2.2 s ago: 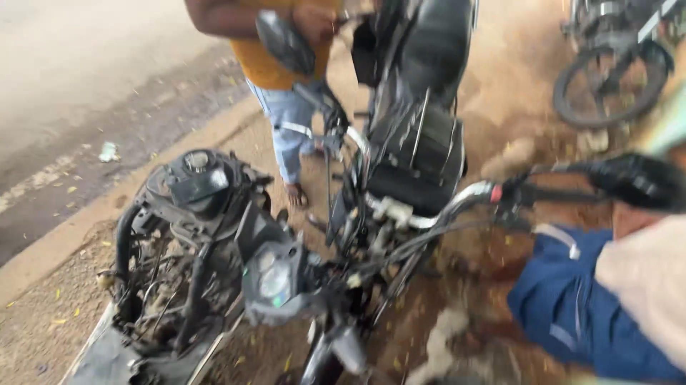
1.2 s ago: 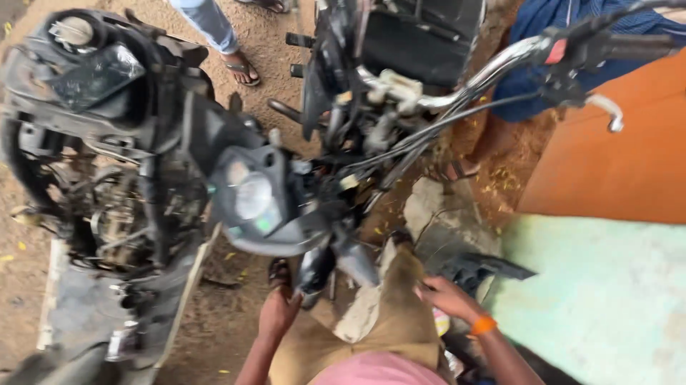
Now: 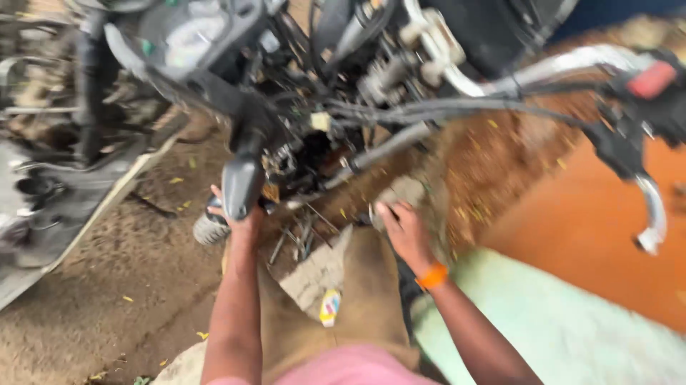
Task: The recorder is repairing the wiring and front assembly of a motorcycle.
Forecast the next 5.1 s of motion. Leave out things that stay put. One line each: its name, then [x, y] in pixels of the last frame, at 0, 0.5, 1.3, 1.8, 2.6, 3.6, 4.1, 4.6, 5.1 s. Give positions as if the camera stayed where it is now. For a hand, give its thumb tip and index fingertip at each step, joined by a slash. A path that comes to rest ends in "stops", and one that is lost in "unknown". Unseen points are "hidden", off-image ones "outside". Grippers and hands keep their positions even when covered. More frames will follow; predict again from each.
silver hex key: [377, 211] [382, 185] [389, 176] [381, 144] hidden [377, 182] [368, 182] stops
left hand: [258, 198]/[245, 175] [310, 215]/[306, 210] [366, 101]/[359, 98] [357, 114]/[345, 112] [357, 111]/[343, 96] [383, 146]/[384, 150] [364, 148]/[367, 145] [361, 148]/[368, 146] [358, 149]/[361, 147]
right hand: [386, 213]/[391, 218] [391, 194]/[388, 185] [389, 178]/[389, 171] [367, 158]/[377, 156] [371, 164]/[384, 144] [379, 197]/[383, 185] [368, 200]/[373, 191] stops

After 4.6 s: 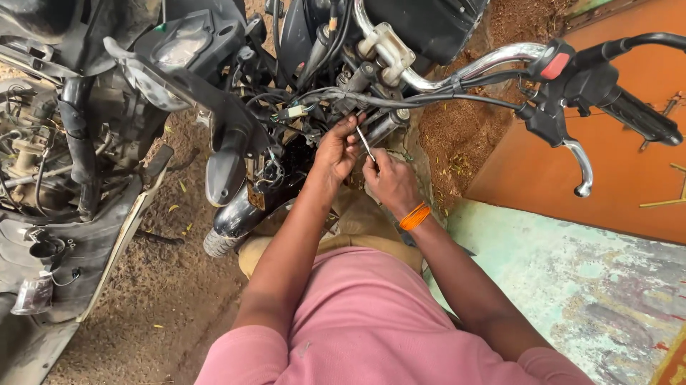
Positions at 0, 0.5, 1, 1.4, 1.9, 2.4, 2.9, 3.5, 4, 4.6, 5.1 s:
silver hex key: [364, 143] [364, 142] [361, 143] [358, 143] [366, 137] [351, 131] [355, 138] [362, 139] [362, 138] [363, 139] [360, 127]
right hand: [369, 160]/[373, 153] [368, 157]/[373, 150] [363, 163]/[366, 147] [359, 162]/[363, 146] [374, 152]/[373, 143] [352, 143]/[341, 142] [356, 141]/[355, 149] [366, 153]/[362, 152] [370, 153]/[364, 154] [369, 152]/[362, 158] [370, 147]/[362, 152]

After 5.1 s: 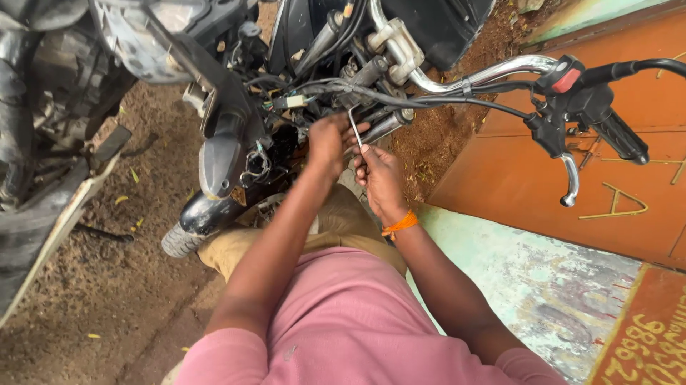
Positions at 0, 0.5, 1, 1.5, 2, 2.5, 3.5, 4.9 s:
silver hex key: [355, 127] [353, 140] [356, 136] [351, 130] hidden hidden [347, 107] [331, 104]
left hand: [347, 121]/[355, 117] [344, 118]/[348, 121] [347, 115]/[354, 117] [350, 111]/[360, 118] [316, 117]/[314, 117] [322, 98]/[323, 102] [332, 117]/[331, 109] [322, 117]/[323, 110]
right hand: [364, 148]/[355, 153] [365, 150]/[356, 156] [365, 146]/[356, 152] [356, 143]/[345, 147] [328, 111]/[322, 115] [340, 109]/[338, 110] [338, 116]/[330, 106] [351, 94]/[342, 87]

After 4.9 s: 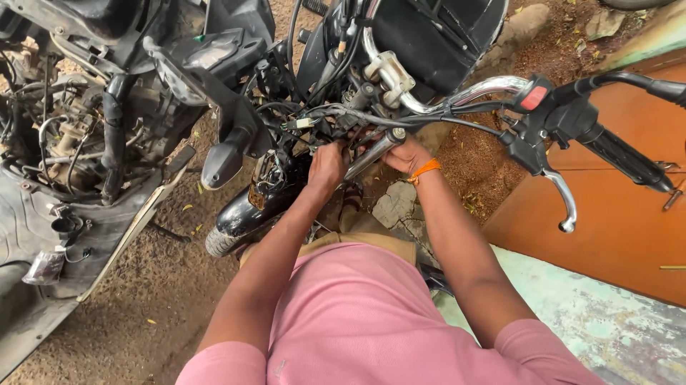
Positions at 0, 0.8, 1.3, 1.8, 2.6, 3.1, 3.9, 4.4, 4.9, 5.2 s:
left hand: [344, 154]/[347, 147] [341, 150]/[340, 147] [344, 155]/[341, 151] [340, 154]/[337, 152] [343, 150]/[347, 150] [340, 145]/[337, 140] [337, 141]/[334, 134] [335, 145]/[323, 136] [340, 149]/[333, 140] [341, 143]/[337, 142]
right hand: [371, 134]/[364, 127] [366, 143]/[356, 136] [365, 138]/[356, 129] [358, 140]/[352, 129] [358, 138]/[352, 129] [361, 137]/[358, 127] [361, 138]/[359, 130] [360, 132]/[358, 127] [368, 126]/[363, 123] [367, 126]/[361, 123]

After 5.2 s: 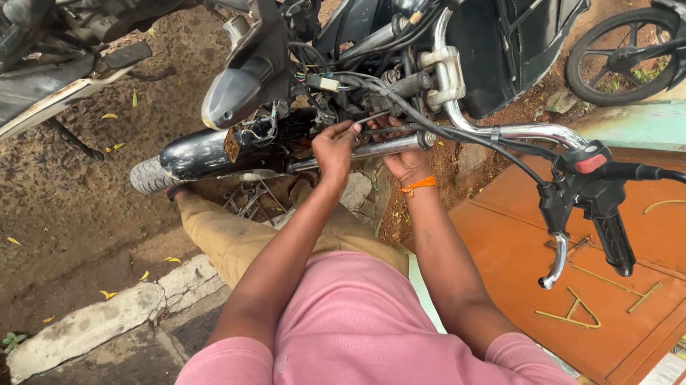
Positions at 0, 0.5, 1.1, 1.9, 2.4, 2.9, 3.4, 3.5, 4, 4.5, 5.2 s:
silver hex key: [370, 118] [371, 119] [372, 119] [367, 125] [359, 123] [356, 124] [359, 121] hidden hidden hidden hidden
left hand: [358, 124]/[352, 121] [355, 126]/[349, 134] [352, 128]/[358, 121] [355, 115]/[355, 124] [349, 115]/[353, 127] [350, 115]/[354, 125] [350, 125]/[343, 143] [352, 118]/[342, 126] [340, 119]/[344, 107] [330, 117]/[325, 114] [356, 116]/[358, 104]
right hand: [393, 120]/[387, 113] [386, 127]/[379, 116] [396, 124]/[388, 113] [387, 135]/[380, 124] [381, 138]/[382, 134] [376, 147]/[370, 140] [391, 141]/[389, 138] [371, 159]/[364, 167] [354, 134]/[345, 133] [365, 123]/[364, 115] [367, 119]/[362, 119]

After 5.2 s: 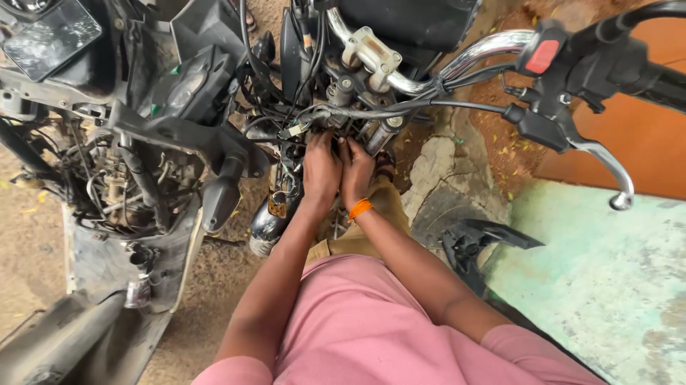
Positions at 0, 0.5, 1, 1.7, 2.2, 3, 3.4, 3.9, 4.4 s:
left hand: [332, 143]/[330, 131] [338, 142]/[337, 139] [327, 157]/[326, 153] [338, 149]/[337, 140] [336, 148]/[338, 139] [332, 146]/[328, 139] [336, 145]/[331, 141] [338, 141]/[333, 133] [339, 142]/[335, 134]
right hand: [342, 139]/[342, 139] [350, 171]/[343, 144] [392, 135]/[388, 134] [356, 124]/[345, 124] [348, 128]/[343, 124] [355, 126]/[349, 118] [353, 125]/[350, 118] [356, 121]/[351, 115] [359, 123]/[354, 119]

